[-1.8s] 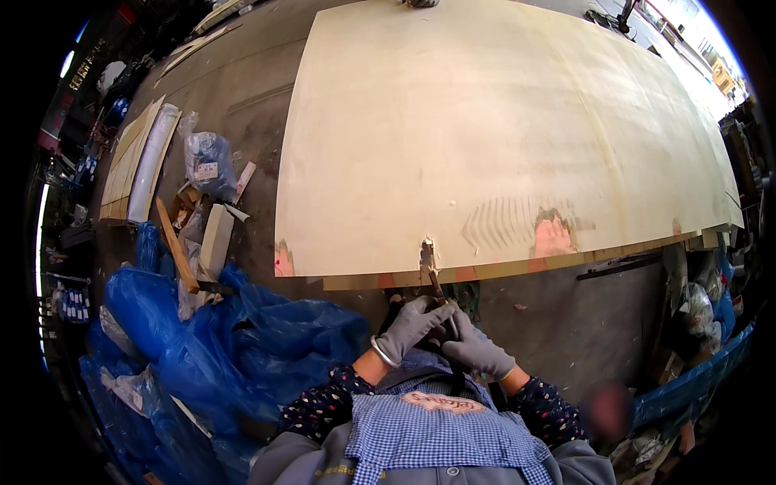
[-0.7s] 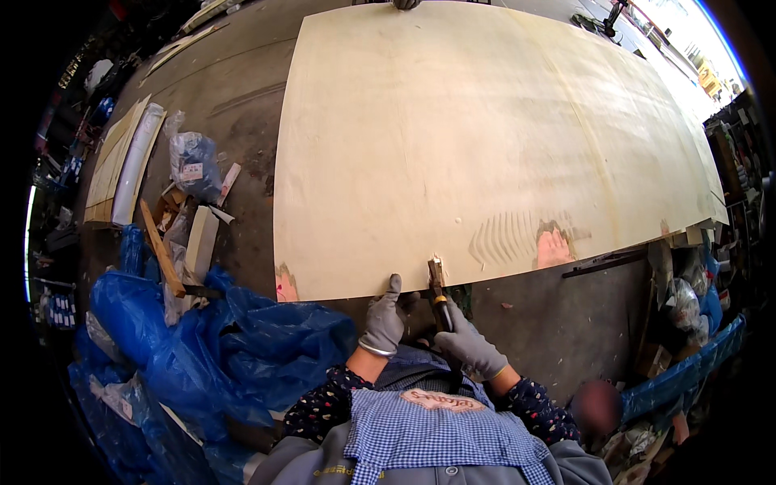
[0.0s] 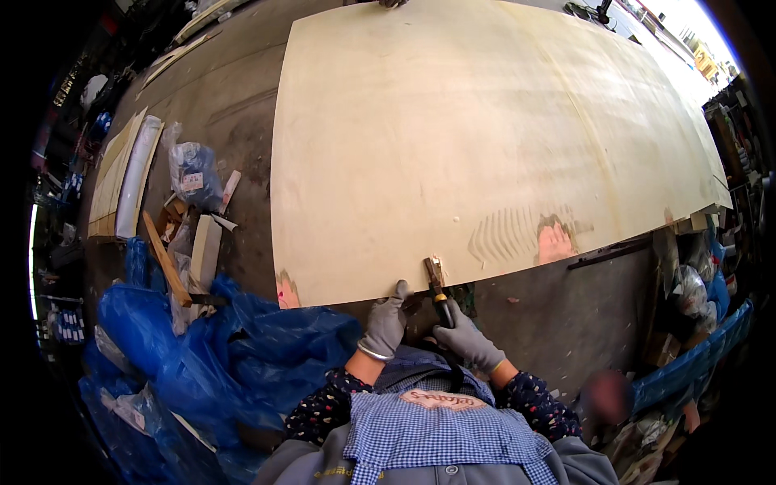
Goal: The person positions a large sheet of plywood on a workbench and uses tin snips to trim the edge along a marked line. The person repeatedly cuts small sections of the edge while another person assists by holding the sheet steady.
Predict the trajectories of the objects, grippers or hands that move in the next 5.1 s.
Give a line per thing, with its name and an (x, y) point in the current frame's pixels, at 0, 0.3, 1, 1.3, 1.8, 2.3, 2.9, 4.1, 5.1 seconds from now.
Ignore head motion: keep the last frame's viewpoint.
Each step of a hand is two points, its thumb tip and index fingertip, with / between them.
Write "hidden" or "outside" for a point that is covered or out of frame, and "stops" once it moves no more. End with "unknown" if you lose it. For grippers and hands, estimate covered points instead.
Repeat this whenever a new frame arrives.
yellow-and-black-handled pliers: (439, 296) (441, 296) (432, 301) (433, 303) (440, 316) (435, 306) (443, 298) (433, 347) (457, 334)
left hand: (407, 287)/(417, 284) (435, 291)/(446, 291) (407, 284)/(414, 275) (409, 286)/(422, 291) (402, 285)/(413, 280) (414, 288)/(426, 280) (408, 280)/(427, 279) (402, 280)/(407, 271) (430, 278)/(417, 259)
right hand: (437, 331)/(440, 306) (436, 328)/(438, 303) (451, 302)/(451, 278) (421, 339)/(416, 326) (446, 358)/(429, 336) (430, 342)/(446, 298) (451, 329)/(430, 314) (449, 368)/(454, 344) (453, 357)/(454, 331)

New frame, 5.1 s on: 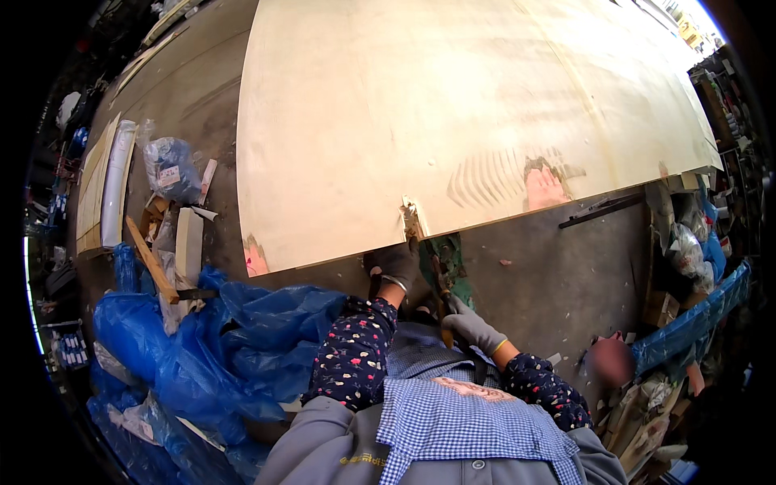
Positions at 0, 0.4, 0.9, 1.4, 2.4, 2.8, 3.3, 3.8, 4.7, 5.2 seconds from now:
yellow-and-black-handled pliers: (446, 298) (453, 301) (435, 299) (412, 276) (417, 271) (412, 267) (414, 276) (421, 290) (418, 270) (413, 262)
left hand: (412, 240)/(396, 220) (409, 288)/(406, 272) (402, 278)/(405, 265) (407, 270)/(414, 266) (413, 288)/(418, 267) (415, 277)/(420, 274) (431, 273)/(416, 273) (437, 294)/(440, 296) (429, 280)/(414, 267) (423, 271)/(413, 262)
right hand: (444, 323)/(444, 295) (452, 329)/(448, 308) (433, 315)/(430, 293) (405, 297)/(410, 278) (408, 302)/(410, 284) (415, 303)/(408, 292) (432, 293)/(419, 299) (425, 324)/(436, 302) (408, 303)/(425, 288) (402, 292)/(418, 283)

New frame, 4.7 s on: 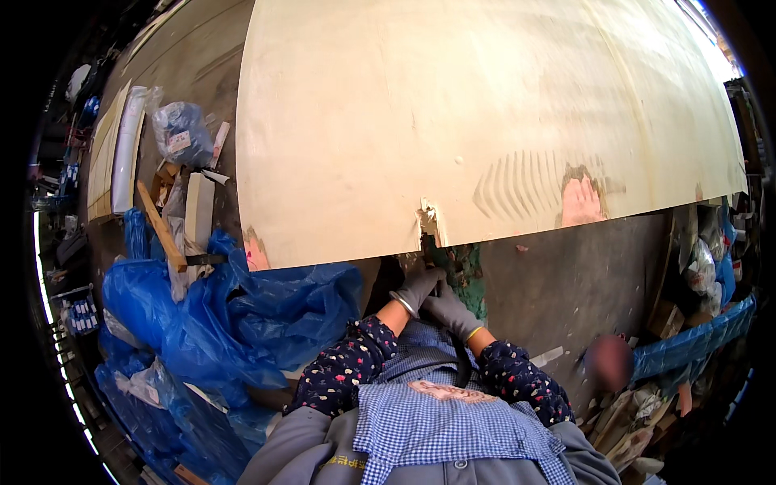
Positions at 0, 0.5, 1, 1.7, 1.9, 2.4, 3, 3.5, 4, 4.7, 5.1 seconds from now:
yellow-and-black-handled pliers: (432, 261) (428, 252) (428, 255) (441, 288) (428, 282) (426, 259) (421, 255) (418, 255) (422, 278) (417, 252) (410, 255)
left hand: (442, 273)/(428, 256) (437, 263)/(427, 250) (440, 260)/(435, 246) (450, 290)/(452, 282) (443, 290)/(439, 284) (431, 272)/(429, 266) (426, 258)/(427, 251) (421, 260)/(424, 250) (432, 285)/(428, 279) (418, 254)/(420, 251) (415, 254)/(419, 248)
right hand: (418, 298)/(437, 280) (413, 285)/(431, 274) (431, 291)/(419, 292) (448, 310)/(467, 290) (429, 318)/(441, 295) (415, 302)/(431, 281) (403, 283)/(428, 260) (407, 280)/(413, 271) (416, 319)/(412, 313) (405, 280)/(425, 258) (405, 278)/(420, 261)

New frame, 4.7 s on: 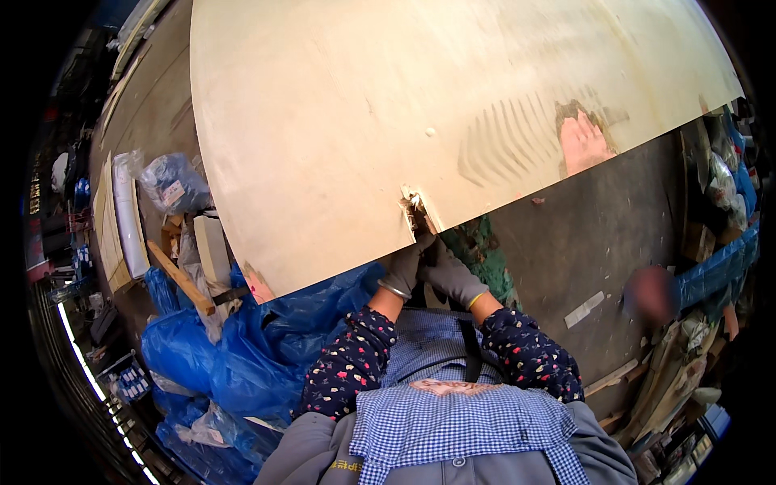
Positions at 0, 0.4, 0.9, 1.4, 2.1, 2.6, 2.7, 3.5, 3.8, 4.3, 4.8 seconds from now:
yellow-and-black-handled pliers: (426, 235) (419, 240) (416, 249) (422, 249) (421, 253) (421, 237) (421, 235) (421, 234) (421, 228) (418, 232) (422, 247)
left hand: (427, 237)/(430, 232) (424, 237)/(427, 230) (415, 242)/(419, 229) (421, 241)/(417, 223) (429, 242)/(423, 234) (430, 236)/(429, 231) (431, 234)/(431, 230) (439, 240)/(436, 235) (434, 231)/(435, 228) (433, 234)/(436, 231) (443, 231)/(433, 233)
right hand: (420, 268)/(435, 239) (419, 265)/(431, 244) (422, 266)/(429, 241) (423, 263)/(434, 242) (430, 266)/(415, 263) (418, 256)/(436, 250) (419, 255)/(440, 249) (418, 262)/(426, 242) (414, 248)/(430, 234) (415, 251)/(429, 236) (441, 259)/(424, 254)

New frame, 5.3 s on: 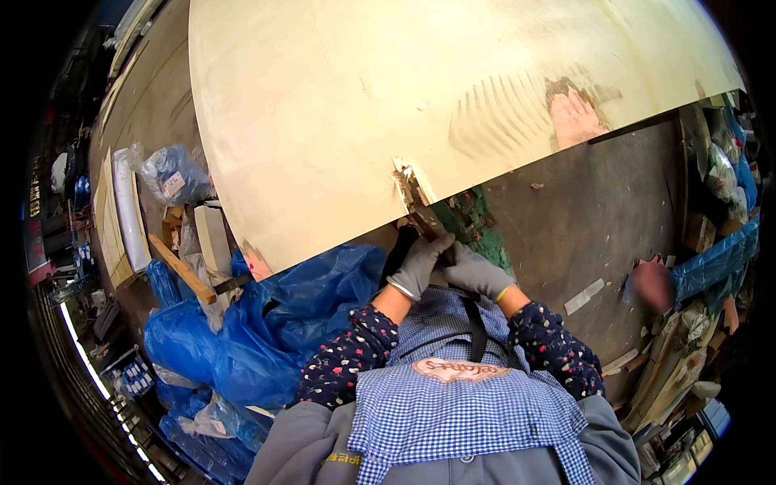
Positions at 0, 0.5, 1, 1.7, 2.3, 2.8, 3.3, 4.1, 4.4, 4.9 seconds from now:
yellow-and-black-handled pliers: (435, 234) (416, 217) (417, 210) (566, 252) (570, 309) (570, 333) (627, 300) (714, 233) (726, 189) (727, 130)
left hand: (449, 236)/(453, 236) (389, 208)/(404, 202) (387, 203)/(402, 196) (389, 257)/(397, 256) (383, 272)/(388, 270) (416, 305)/(419, 307) (516, 301)/(515, 294) (688, 182)/(684, 182) (715, 153)/(710, 150) (730, 121)/(726, 118)
right hand: (440, 272)/(451, 248) (421, 244)/(433, 223) (422, 240)/(436, 219) (565, 282)/(548, 248) (522, 371)/(521, 372) (557, 344)/(557, 340) (618, 316)/(617, 302) (711, 248)/(708, 237) (727, 204)/(722, 194) (731, 145)/(723, 133)

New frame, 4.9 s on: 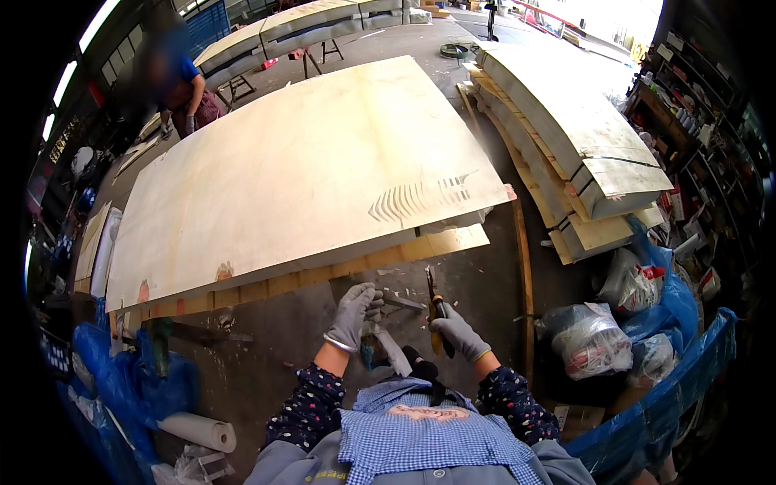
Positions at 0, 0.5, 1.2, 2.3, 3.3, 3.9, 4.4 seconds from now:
yellow-and-black-handled pliers: (436, 299) (430, 261) (420, 250) (434, 266) (426, 260) (419, 254) (420, 253)
left hand: (370, 289)/(373, 287) (392, 237)/(399, 240) (424, 249)/(443, 258) (449, 265)/(448, 272) (437, 254)/(443, 263) (424, 248)/(430, 260) (424, 251)/(432, 258)
right hand: (431, 323)/(432, 308) (430, 281)/(430, 263) (433, 280)/(424, 256) (429, 296)/(428, 295) (428, 287)/(432, 280) (417, 279)/(427, 274) (414, 281)/(417, 282)

